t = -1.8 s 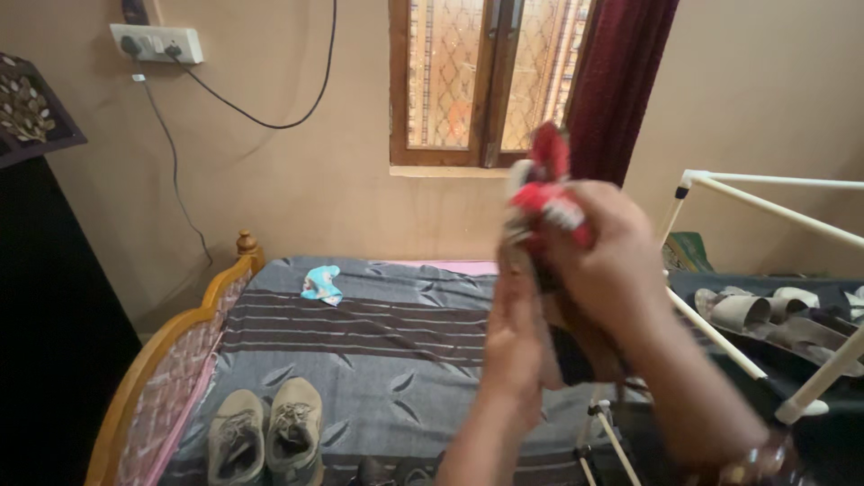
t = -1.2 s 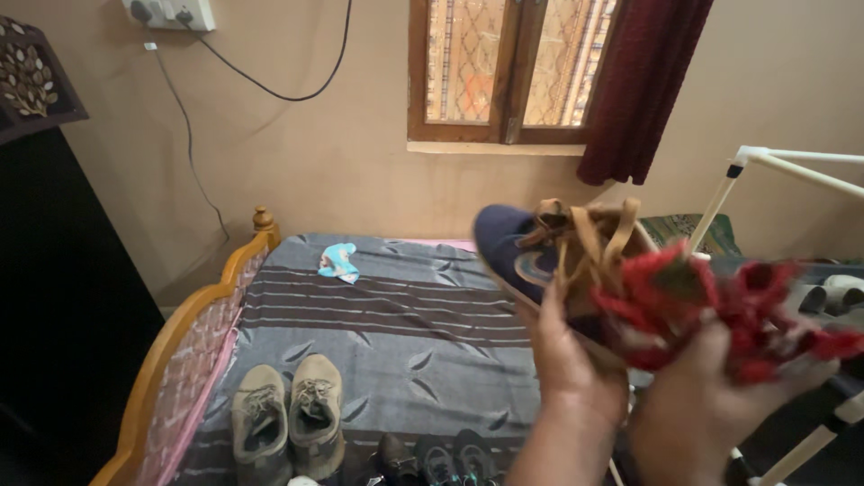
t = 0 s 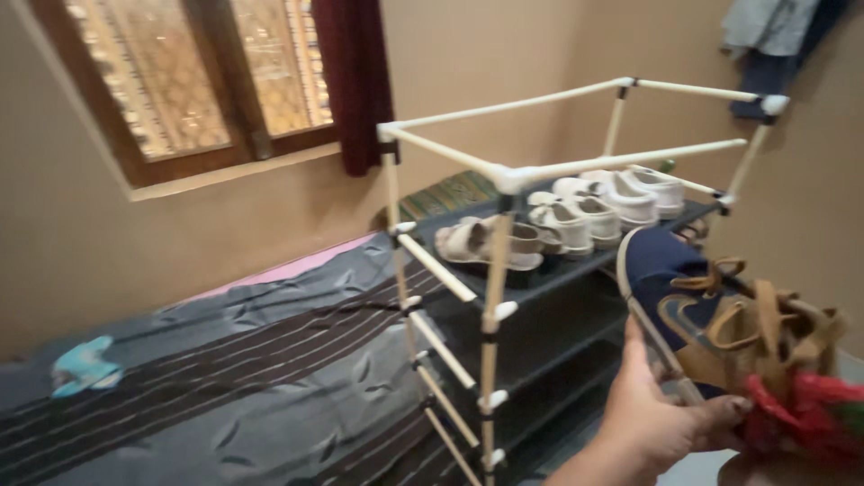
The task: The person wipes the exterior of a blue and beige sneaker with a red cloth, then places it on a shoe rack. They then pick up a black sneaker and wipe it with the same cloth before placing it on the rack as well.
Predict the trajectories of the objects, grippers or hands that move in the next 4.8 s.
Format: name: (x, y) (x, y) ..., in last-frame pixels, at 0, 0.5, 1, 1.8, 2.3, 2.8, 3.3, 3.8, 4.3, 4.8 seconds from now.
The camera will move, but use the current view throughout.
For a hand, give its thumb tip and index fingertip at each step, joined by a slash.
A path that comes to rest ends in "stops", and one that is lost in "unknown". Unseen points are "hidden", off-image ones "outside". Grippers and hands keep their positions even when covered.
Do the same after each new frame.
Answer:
blue and beige sneaker: (722, 324) (654, 328) (599, 311) (583, 302) (588, 302) (592, 306) (579, 298) (579, 298) hidden hidden
red patterned cloth: (803, 416) (744, 411) (640, 333) (618, 328) (615, 315) (640, 319) (631, 353) (500, 447) outside outside
left hand: (737, 405)/(648, 303) (685, 378)/(607, 340) (611, 335)/(576, 318) (584, 324)/(559, 301) (579, 337)/(571, 305) (577, 313)/(571, 301) (589, 326)/(588, 318) (451, 431)/(461, 408) outside outside
right hand: (675, 403)/(679, 376) (747, 419)/(752, 363) (640, 337)/(643, 305) (636, 332)/(629, 289) (613, 330)/(610, 294) (637, 316)/(671, 291) (644, 346)/(634, 330) (532, 440)/(508, 424) outside outside

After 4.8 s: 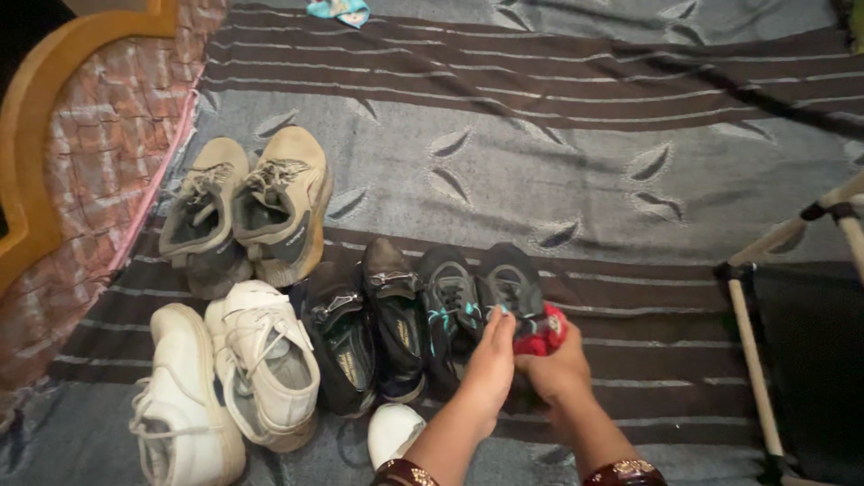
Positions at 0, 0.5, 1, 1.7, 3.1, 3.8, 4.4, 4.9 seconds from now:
red patterned cloth: (543, 332) (589, 391) outside hidden hidden hidden hidden hidden
black sneaker with teal accents: (513, 297) (532, 299) (550, 284) outside hidden hidden outside outside
left hand: (508, 319)/(502, 309) (598, 363)/(477, 273) unknown
right hand: (518, 357)/(558, 322) (548, 418)/(585, 357) outside unknown

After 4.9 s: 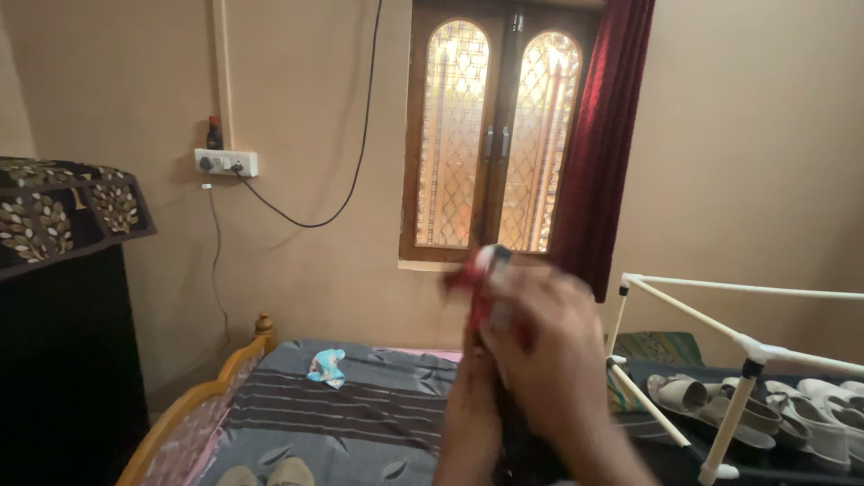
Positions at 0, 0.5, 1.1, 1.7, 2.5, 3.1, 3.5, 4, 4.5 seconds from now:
red patterned cloth: (481, 290) (434, 406) (516, 272) (518, 281) (511, 342) (580, 379) (524, 395) (532, 469) (494, 436)
black sneaker with teal accents: (506, 385) (433, 344) (544, 405) (570, 437) (533, 426) (503, 393) (517, 345) (511, 358) (472, 356)
left hand: (472, 351)/(499, 335) (408, 352)/(464, 339) (493, 378)/(514, 366) (529, 396)/(523, 370) (512, 399)/(513, 361) (451, 371)/(453, 350) (492, 378)/(467, 357) (536, 447)/(512, 374) (477, 389)/(492, 381)
right hand: (491, 326)/(492, 292) (423, 372)/(436, 339) (507, 296)/(512, 257) (499, 306)/(497, 281) (520, 366)/(522, 336) (554, 392)/(559, 361) (527, 428)/(536, 385) (507, 454)/(498, 432) (509, 449)/(503, 409)

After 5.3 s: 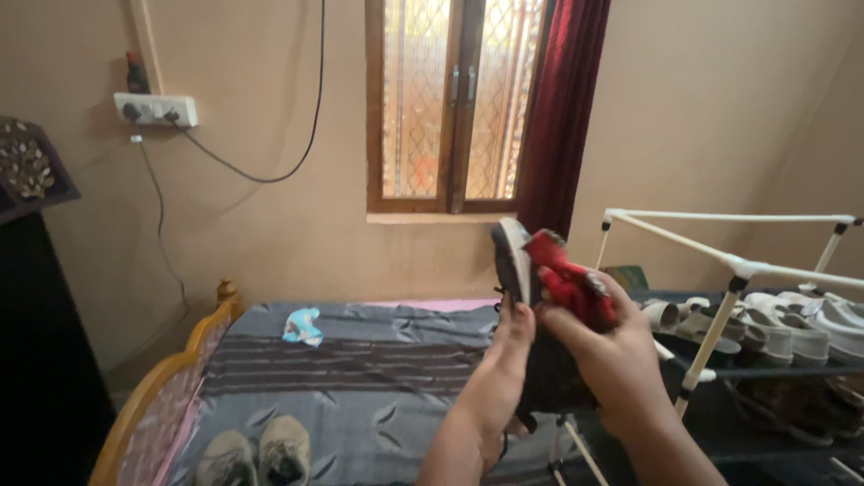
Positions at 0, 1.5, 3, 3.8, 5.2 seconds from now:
red patterned cloth: (570, 283) (509, 281) (549, 254) (505, 395) (562, 241)
black sneaker with teal accents: (537, 331) (525, 331) (542, 358) (496, 296) (576, 373)
left hand: (500, 310)/(506, 309) (495, 344)/(484, 306) (484, 357)/(502, 317) (455, 292)/(523, 303) (529, 340)/(556, 348)
right hand: (548, 315)/(553, 286) (529, 291)/(528, 271) (562, 239)/(557, 221) (516, 408)/(500, 379) (567, 244)/(552, 225)

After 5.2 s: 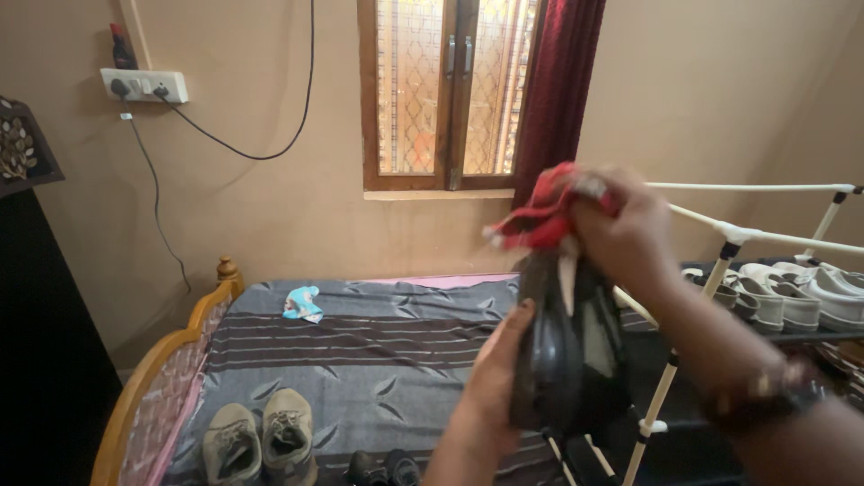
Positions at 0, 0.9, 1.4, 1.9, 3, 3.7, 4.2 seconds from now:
red patterned cloth: (551, 209) (559, 236) (517, 310) (513, 241) (527, 149) (608, 307) (648, 291)
black sneaker with teal accents: (567, 344) (550, 344) (527, 340) (543, 376) (549, 270) (512, 249) (600, 235)
left hand: (519, 312)/(547, 320) (486, 318)/(537, 325) (494, 304)/(548, 310) (499, 295)/(552, 297) (505, 219)/(532, 208) (439, 223)/(536, 213) (544, 206)/(540, 203)
right hand: (556, 212)/(541, 193) (557, 253)/(549, 236) (529, 342)/(516, 311) (529, 279)/(502, 246) (531, 160)/(518, 122) (611, 264)/(608, 245) (625, 263)/(651, 240)

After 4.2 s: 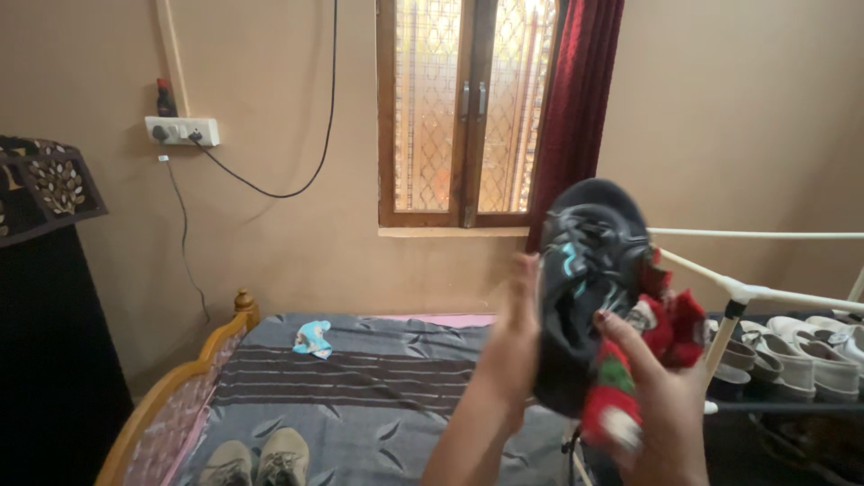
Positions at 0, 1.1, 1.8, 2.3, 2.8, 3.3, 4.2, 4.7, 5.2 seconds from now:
red patterned cloth: (641, 351) (587, 163) (605, 133) (585, 197) (593, 311) (606, 312) (528, 345) (502, 317) (556, 263)
black sneaker with teal accents: (587, 290) (528, 187) (531, 206) (502, 234) (572, 267) (583, 264) (515, 290) (512, 282) (531, 320)
left hand: (523, 262)/(528, 255) (465, 206)/(530, 197) (455, 222)/(516, 218) (426, 265)/(492, 250) (519, 301)/(465, 263) (515, 292)/(531, 277) (512, 302)/(520, 292) (501, 325)/(501, 301) (523, 342)/(515, 306)
right hand: (614, 320)/(644, 296) (585, 183)/(579, 130) (576, 153)/(573, 106) (570, 192)/(558, 182) (586, 296)/(590, 290) (607, 307)/(609, 298) (528, 365)/(536, 324) (528, 323)/(514, 289) (556, 249)/(544, 227)

